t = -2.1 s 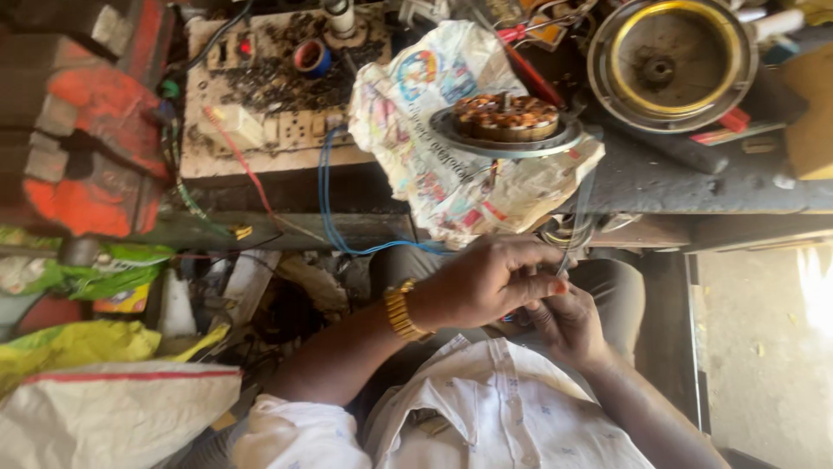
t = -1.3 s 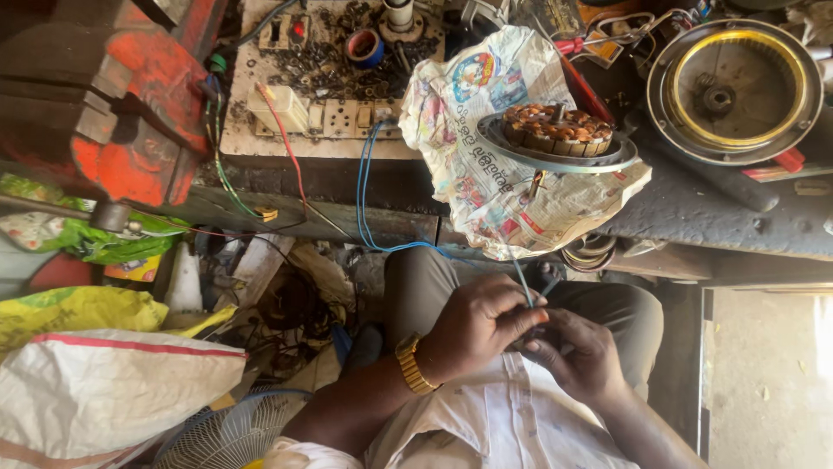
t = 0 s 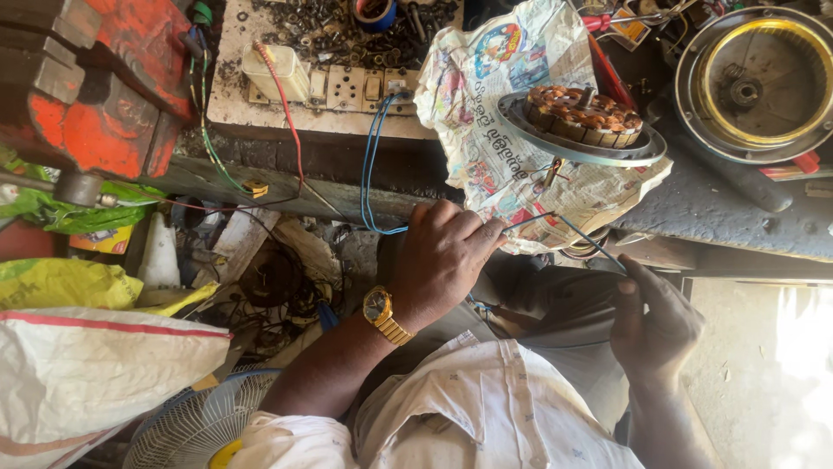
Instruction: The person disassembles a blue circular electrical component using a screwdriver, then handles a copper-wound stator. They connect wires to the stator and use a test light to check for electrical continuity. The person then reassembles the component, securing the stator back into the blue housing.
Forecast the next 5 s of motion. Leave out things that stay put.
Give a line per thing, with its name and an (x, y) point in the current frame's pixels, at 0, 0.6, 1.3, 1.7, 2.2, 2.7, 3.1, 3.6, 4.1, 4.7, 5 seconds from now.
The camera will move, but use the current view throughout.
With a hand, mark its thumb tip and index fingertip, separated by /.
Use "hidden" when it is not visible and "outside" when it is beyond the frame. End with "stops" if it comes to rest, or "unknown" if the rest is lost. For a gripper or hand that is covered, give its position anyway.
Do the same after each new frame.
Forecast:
blue test probe wire: (518, 225) (514, 211) (397, 85) (370, 85) (387, 106) (380, 110) (506, 180) (504, 194) stops
blue test probe wire: (599, 248) (608, 238) (613, 233) (605, 237) (591, 241) (597, 234) (612, 237) (597, 220) (594, 218) (631, 212) (631, 211)
left hand: (504, 247)/(500, 226) (495, 233)/(493, 209) (392, 117)/(385, 101) (373, 110)/(368, 93) (375, 121)/(366, 111) (363, 130)/(365, 115) (486, 202)/(491, 173) (491, 214)/(492, 192) (488, 219)/(490, 198) stops
right hand: (627, 275)/(630, 260) (635, 267)/(637, 254) (639, 273)/(638, 263) (631, 275)/(631, 265) (617, 275)/(619, 265) (626, 271)/(626, 265) (634, 276)/(632, 263) (617, 254)/(616, 241) (612, 251)/(611, 237) (644, 253)/(641, 240) (645, 251)/(639, 242)

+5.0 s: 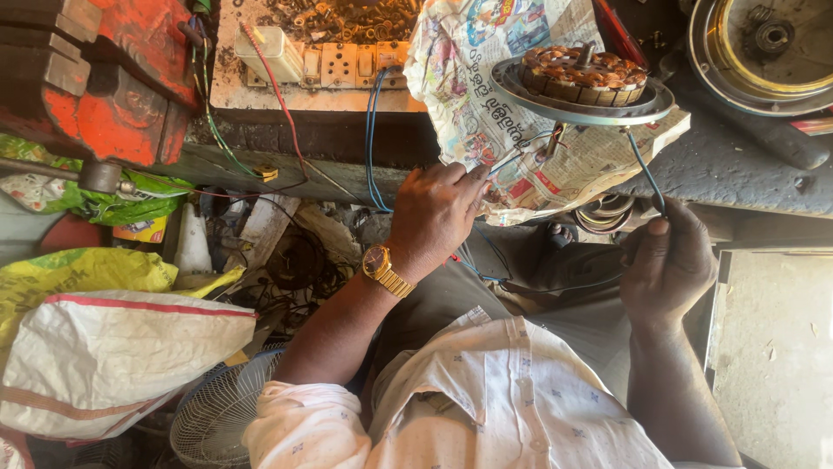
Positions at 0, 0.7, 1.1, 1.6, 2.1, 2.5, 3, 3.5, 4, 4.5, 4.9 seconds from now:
copper-wound stator in blue cover: (582, 85) (582, 85) (582, 85) (582, 85) (581, 90) (578, 99) (589, 98) (598, 106) (592, 108) (608, 95) (608, 99)
blue test probe wire: (502, 164) (543, 221) (481, 196) (473, 79) (508, 52) (511, 62) (550, 42) (575, 19) (566, 31) (564, 35) (562, 38)
blue test probe wire: (647, 175) (562, 241) (514, 248) (456, 76) (487, 43) (493, 52) (532, 33) (564, 6) (555, 15) (552, 20) (550, 25)
left hand: (486, 191)/(489, 166) (536, 251)/(541, 230) (506, 221)/(516, 226) (468, 95)/(471, 124) (503, 62)/(514, 71) (506, 74)/(518, 74) (542, 69)/(552, 47) (576, 25)/(572, 30) (564, 38)/(568, 26) (535, 63)/(546, 24) (548, 50)/(562, 28)
right hand: (661, 217)/(655, 208) (576, 272)/(582, 251) (529, 285)/(539, 257) (673, 169)/(693, 140) (623, 163)/(645, 124) (625, 166)/(642, 139) (607, 198)/(623, 174) (540, 216)/(539, 186) (556, 217)/(559, 193) (620, 220)/(631, 203) (758, 204)/(768, 202)

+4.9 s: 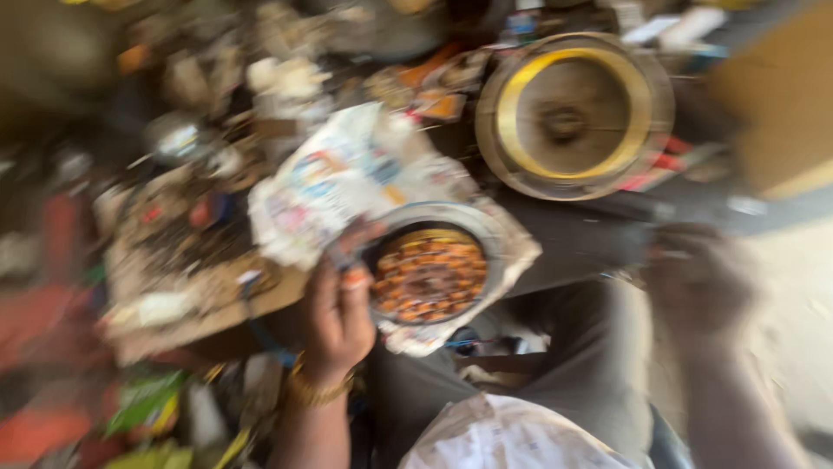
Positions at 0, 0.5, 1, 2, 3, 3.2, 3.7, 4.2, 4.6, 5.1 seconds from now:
copper-wound stator in blue cover: (432, 267) (424, 283) (435, 280) (448, 276) (456, 292) (456, 308) (462, 326) (468, 333) (459, 338) (449, 326)
round motor housing with yellow ring: (574, 117) (574, 117) (575, 129) (395, 38) (387, 77) stops
blue test probe wire: (356, 253) (356, 258) (371, 249) (387, 250) (386, 290) (374, 301) (342, 331) (331, 333) (328, 330) (331, 307)
blue test probe wire: (340, 249) (339, 255) (356, 255) (370, 250) (363, 306) (322, 330) (299, 345) (294, 344) (290, 346) (271, 317)
left hand: (348, 273)/(358, 234) (355, 276)/(359, 257) (373, 263)/(374, 242) (387, 260)/(387, 243) (391, 293)/(388, 290) (368, 323)/(376, 315) (343, 346)/(364, 339) (335, 349)/(356, 340) (338, 347)/(355, 332) (325, 313)/(346, 309)
right hand: (647, 251)/(652, 251) (557, 253)/(585, 212) (618, 131)/(670, 71) (459, 70)/(464, 33) (528, 255)/(526, 247) (538, 278)/(534, 271) (543, 302)/(531, 291) (542, 318)/(534, 305) (525, 333)/(519, 320) (535, 131)/(558, 118)

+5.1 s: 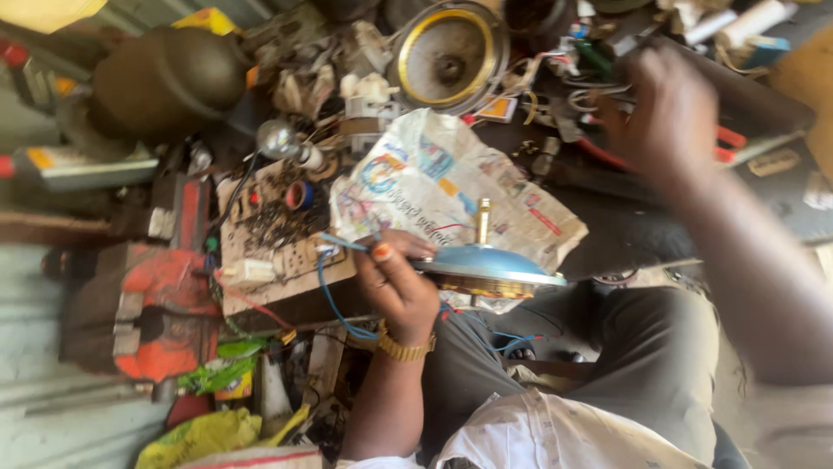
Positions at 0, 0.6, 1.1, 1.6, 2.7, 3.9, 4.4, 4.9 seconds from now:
copper-wound stator in blue cover: (487, 268) (486, 267) (491, 265) (494, 266) (482, 264) (507, 235) (507, 242) (500, 239)
green-handled screwdriver: (592, 59) (653, 41) (701, 264) (653, 314) (651, 338) (585, 283) (526, 306) (536, 309)
blue test probe wire: (389, 239) (394, 222) (394, 236) (396, 231) hidden (437, 111) (589, 106) (473, 118)
blue test probe wire: (344, 242) (367, 236) (366, 249) (369, 246) (334, 227) (411, 115) (567, 89) (464, 83)
left hand: (384, 244)/(402, 247) (400, 239)/(414, 240) (403, 246)/(417, 248) (405, 245)/(419, 247) (368, 233)/(393, 238) (438, 131)/(447, 145) (564, 119)/(544, 138) (494, 134)/(503, 143)
right hand: (598, 108)/(623, 95) (610, 92)/(648, 68) (676, 285)/(665, 252) (740, 305)/(672, 299) (663, 335)/(685, 295) (562, 272)/(577, 252) (492, 317)/(505, 300) (504, 329)/(511, 313)

